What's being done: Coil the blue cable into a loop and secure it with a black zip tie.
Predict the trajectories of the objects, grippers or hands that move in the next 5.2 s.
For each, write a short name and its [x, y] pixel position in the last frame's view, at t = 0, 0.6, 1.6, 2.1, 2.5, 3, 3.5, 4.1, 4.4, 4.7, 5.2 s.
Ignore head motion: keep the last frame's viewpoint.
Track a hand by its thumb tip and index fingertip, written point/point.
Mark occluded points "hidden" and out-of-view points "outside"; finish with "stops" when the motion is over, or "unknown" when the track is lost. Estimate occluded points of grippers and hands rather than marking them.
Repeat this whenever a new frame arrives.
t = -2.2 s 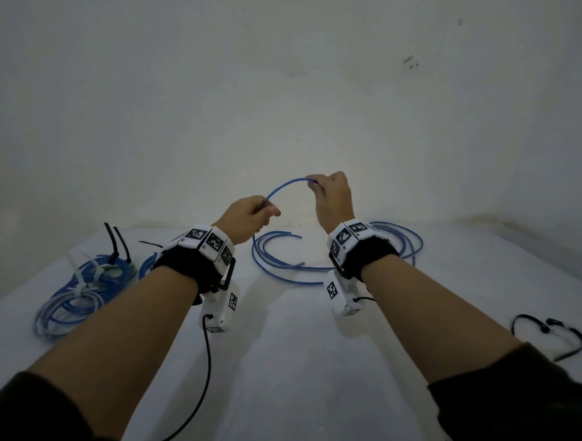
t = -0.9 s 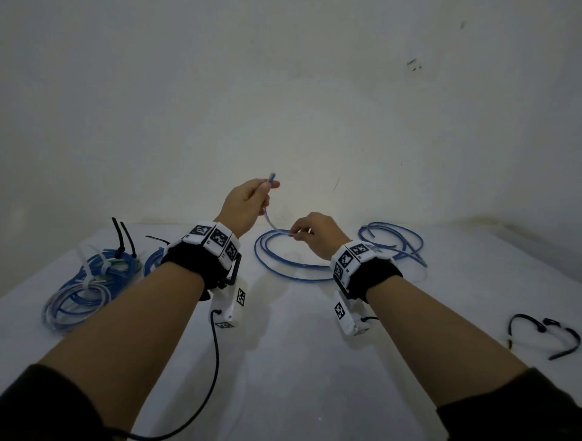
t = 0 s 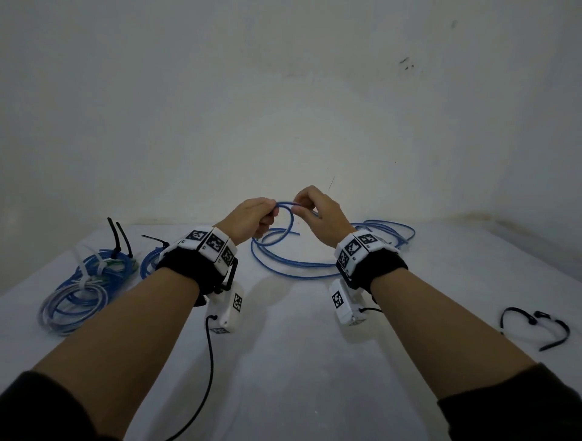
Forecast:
blue cable: [282, 209] [268, 180] [253, 175] [255, 173] [253, 192] [276, 215] [272, 224] [267, 193] [271, 191] [262, 190] [274, 199]
left hand: [272, 200]/[274, 215] [245, 179]/[254, 183] [247, 173]/[253, 167] [258, 173]/[264, 173] [266, 202]/[267, 211] [269, 205]/[274, 223] [269, 204]/[266, 226] [245, 168]/[250, 191] [249, 166]/[255, 187] [251, 175]/[260, 183] [261, 178]/[270, 192]
right hand: [291, 207]/[295, 207] [314, 212]/[316, 210] [296, 221]/[287, 208] [301, 218]/[290, 220] [283, 219]/[281, 215] [283, 211]/[283, 213] [282, 215]/[284, 219] [320, 217]/[312, 216] [300, 216]/[299, 208] [290, 224]/[294, 211] [285, 186]/[285, 193]

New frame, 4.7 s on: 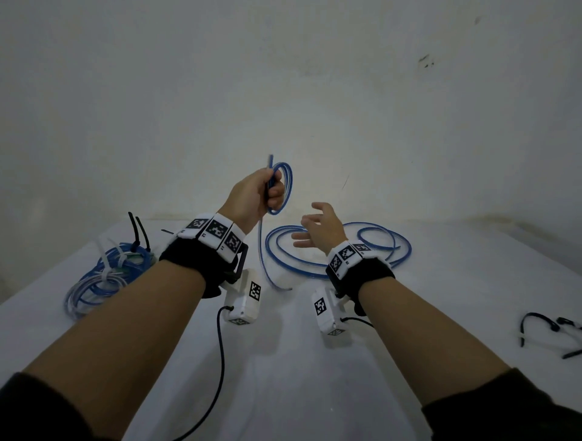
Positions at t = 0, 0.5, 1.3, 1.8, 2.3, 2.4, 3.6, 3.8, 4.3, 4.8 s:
blue cable: [281, 187] [293, 197] [280, 188] [260, 179] [262, 180] [258, 186] [284, 205] [278, 199] [279, 202] [295, 213]
left hand: [270, 173]/[279, 180] [280, 176]/[289, 190] [266, 161]/[273, 176] [251, 168]/[262, 172] [267, 180]/[271, 182] [272, 189]/[273, 193] [269, 184]/[276, 197] [264, 182]/[273, 189] [261, 173]/[280, 187] [288, 192]/[295, 206]
right hand: [305, 222]/[309, 209] [302, 184]/[301, 191] [274, 215]/[290, 193] [309, 207]/[302, 207] [282, 228]/[274, 233] [283, 232]/[277, 232] [321, 223]/[322, 215] [318, 226]/[305, 223] [296, 229]/[295, 231] [309, 211]/[308, 197]

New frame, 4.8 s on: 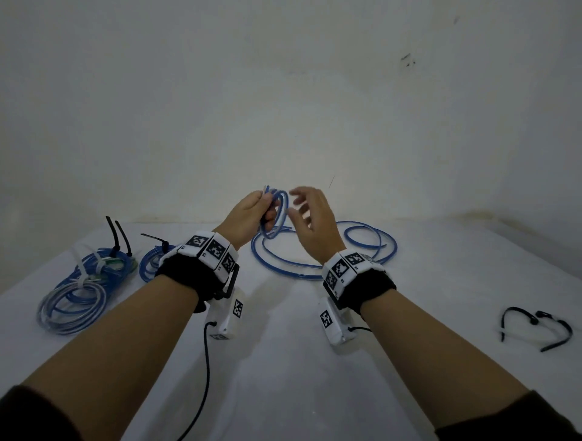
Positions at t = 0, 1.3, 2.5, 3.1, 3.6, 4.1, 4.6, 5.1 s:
blue cable: [276, 213] [459, 261] [436, 267] [347, 239] [296, 236] [283, 226] [289, 227] [284, 227]
black zip tie: [515, 309] hidden [495, 267] [389, 220] [311, 206] [301, 211] [303, 225] [294, 226]
left hand: [269, 192]/[275, 206] [445, 229]/[456, 246] [425, 234]/[433, 254] [339, 210]/[338, 225] [287, 209]/[289, 217] [281, 204]/[282, 207] [288, 205]/[285, 209] [285, 209]/[284, 212]
right hand: [290, 211]/[289, 197] [472, 229]/[463, 232] [495, 268]/[493, 267] [379, 225]/[385, 220] [305, 212]/[310, 209] [310, 199]/[304, 208] [311, 210]/[308, 217] [302, 217]/[302, 220]

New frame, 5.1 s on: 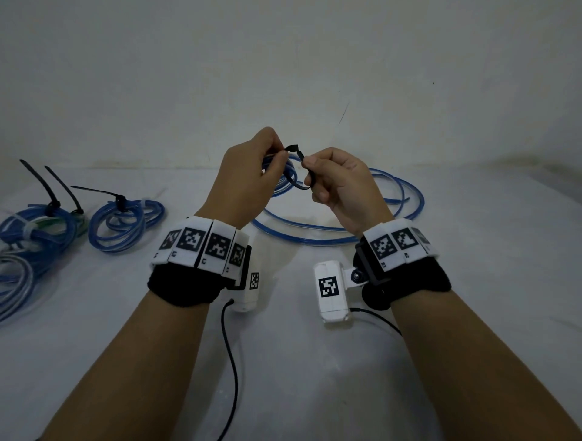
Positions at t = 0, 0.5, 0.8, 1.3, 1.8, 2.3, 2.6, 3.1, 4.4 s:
blue cable: [281, 177] [282, 178] [285, 178] [292, 182] [292, 195] [295, 204] [299, 200] [299, 215] [109, 216]
black zip tie: [297, 177] [298, 178] [301, 173] [308, 171] [311, 177] [312, 167] [322, 157] [331, 141] [162, 139]
left hand: [282, 150]/[280, 156] [284, 149]/[283, 152] [290, 154]/[290, 153] [296, 157]/[299, 157] [299, 170]/[299, 172] [300, 163]/[309, 162] [302, 158]/[310, 164] [308, 159]/[311, 168] [170, 135]/[186, 149]
right hand: [307, 163]/[308, 168] [305, 162]/[303, 168] [310, 158]/[304, 149] [314, 153]/[310, 152] [318, 156]/[322, 160] [318, 147]/[314, 150] [323, 141]/[324, 145] [316, 144]/[321, 153] [181, 138]/[178, 160]

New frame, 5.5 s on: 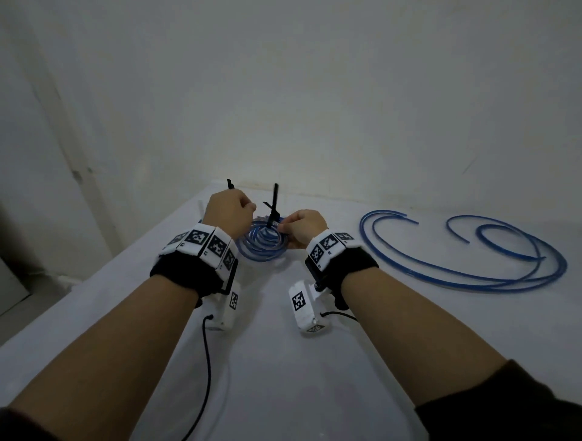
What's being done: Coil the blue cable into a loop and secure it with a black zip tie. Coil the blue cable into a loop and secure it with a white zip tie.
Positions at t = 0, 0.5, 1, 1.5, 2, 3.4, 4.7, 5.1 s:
blue cable: [264, 239] [302, 251] stops
pale blue cable: [446, 281] [446, 281] [446, 281] [499, 256] [545, 248] [548, 172] outside outside
left hand: [251, 198]/[249, 205] [321, 160]/[319, 166] [395, 213]/[390, 218] [409, 242]/[414, 232] [435, 233]/[432, 230] [415, 177]/[425, 159] [427, 176]/[440, 191] [435, 180]/[463, 203]
right hand: [276, 231]/[281, 228] [333, 231]/[344, 234] [425, 278]/[424, 271] [451, 251]/[449, 256] [466, 244]/[468, 241] [479, 214]/[465, 207] [483, 200]/[474, 197] [473, 197]/[461, 200]

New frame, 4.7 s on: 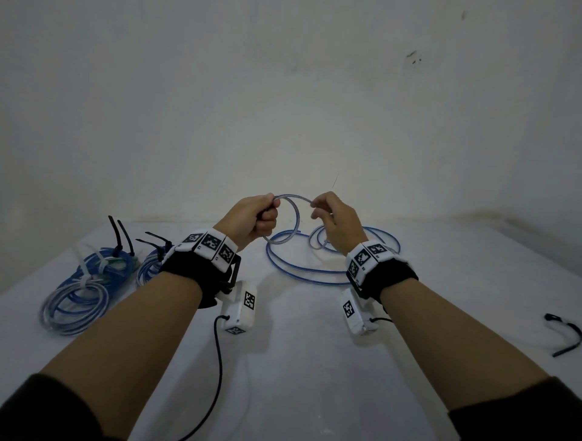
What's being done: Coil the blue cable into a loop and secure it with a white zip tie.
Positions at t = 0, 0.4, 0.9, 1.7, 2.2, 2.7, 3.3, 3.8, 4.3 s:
pale blue cable: [289, 207] [289, 222] [276, 201] [266, 184] [249, 206] [278, 221] [273, 229] [265, 199] [258, 190]
left hand: [271, 196]/[278, 206] [276, 198]/[293, 213] [257, 187]/[259, 198] [267, 171]/[277, 175] [263, 209]/[264, 216] [274, 209]/[272, 234] [273, 206]/[272, 230] [249, 174]/[257, 192] [254, 172]/[264, 181]
right hand: [319, 208]/[314, 207] [311, 207]/[305, 210] [342, 210]/[342, 214] [302, 221]/[291, 229] [284, 224]/[285, 222] [280, 215]/[284, 225] [296, 217]/[278, 208] [321, 223]/[312, 220] [295, 226]/[291, 220]

